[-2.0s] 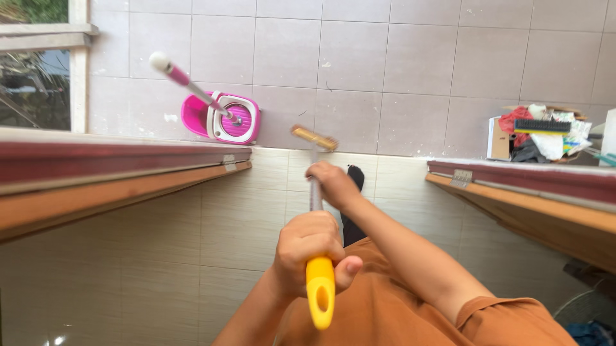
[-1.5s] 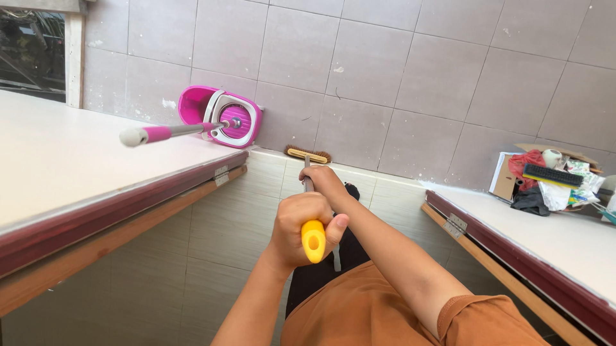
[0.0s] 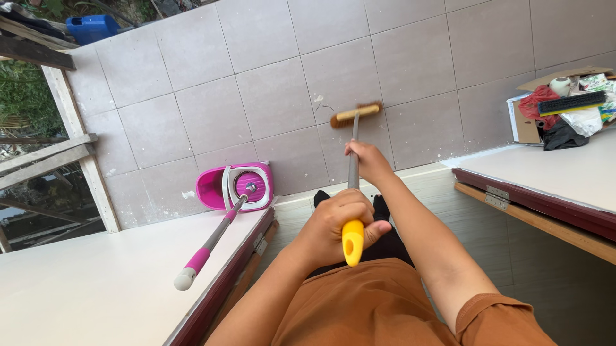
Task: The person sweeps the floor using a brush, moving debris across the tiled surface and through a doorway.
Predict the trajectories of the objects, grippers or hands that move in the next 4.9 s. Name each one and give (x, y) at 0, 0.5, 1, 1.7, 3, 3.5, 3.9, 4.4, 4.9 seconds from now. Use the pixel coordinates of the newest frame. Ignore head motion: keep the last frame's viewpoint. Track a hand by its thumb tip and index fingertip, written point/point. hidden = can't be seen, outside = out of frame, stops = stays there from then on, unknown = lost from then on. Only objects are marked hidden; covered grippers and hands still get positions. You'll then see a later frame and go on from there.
long broom with yellow grip: (353, 171) (333, 198) (342, 193) (328, 213) (322, 189) (344, 158) (363, 182) (390, 143) (493, 158)
left hand: (387, 234)/(363, 228) (378, 293)/(340, 279) (380, 260)/(354, 259) (362, 271)/(335, 271) (368, 245)/(339, 248) (405, 225)/(373, 236) (417, 212)/(394, 222) (453, 190)/(428, 196) (533, 204)/(518, 192)
right hand: (351, 154)/(349, 153) (332, 184)/(327, 180) (339, 177)/(336, 174) (328, 212)/(327, 205) (313, 178)/(314, 174) (329, 145)/(330, 142) (353, 185)/(348, 178) (374, 128)/(369, 125) (474, 148)/(472, 146)

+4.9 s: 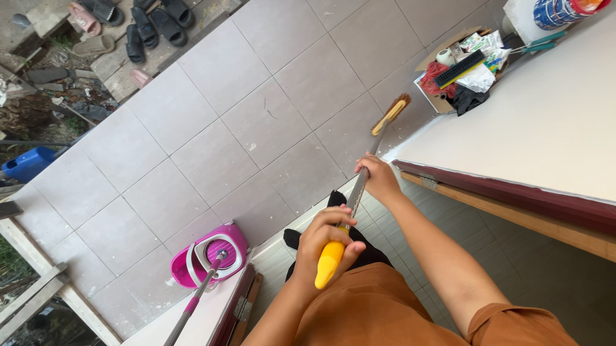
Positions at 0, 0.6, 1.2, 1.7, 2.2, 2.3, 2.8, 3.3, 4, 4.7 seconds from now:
long broom with yellow grip: (358, 189) (370, 170) (355, 176) (351, 160) (229, 161) (216, 162) (251, 192) (202, 179) (223, 195) (181, 179)
left hand: (364, 244)/(347, 241) (393, 194)/(375, 200) (373, 224)/(352, 221) (352, 201)/(331, 200) (232, 220)/(202, 214) (210, 220)/(184, 216) (204, 237)/(190, 234) (185, 229)/(160, 237) (162, 249)/(161, 239) (191, 252)/(169, 245)
right hand: (362, 169)/(359, 169) (366, 166)/(364, 165) (355, 171)/(350, 170) (357, 153)/(357, 151) (242, 150)/(242, 151) (232, 150)/(233, 151) (284, 180)/(283, 181) (225, 171)/(226, 169) (258, 183)/(257, 182) (198, 151)/(199, 158)

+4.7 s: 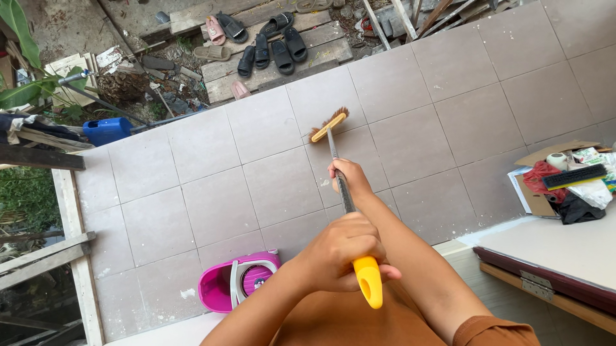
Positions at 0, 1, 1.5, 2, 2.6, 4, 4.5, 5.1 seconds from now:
long broom with yellow grip: (344, 190) (327, 176) (325, 166) (318, 124) (350, 61) (269, 1) (230, 4) (257, 2)
left hand: (396, 281)/(373, 262) (374, 220)/(343, 221) (364, 207)/(333, 210) (374, 118)/(350, 124) (381, 32)/(368, 43) outside outside outside
right hand: (335, 169)/(334, 176) (324, 174)/(326, 178) (324, 172)/(319, 167) (307, 156)/(313, 154) (343, 85)/(339, 82) (282, 40)/(279, 39) (238, 56)/(241, 58) (265, 26)/(262, 23)

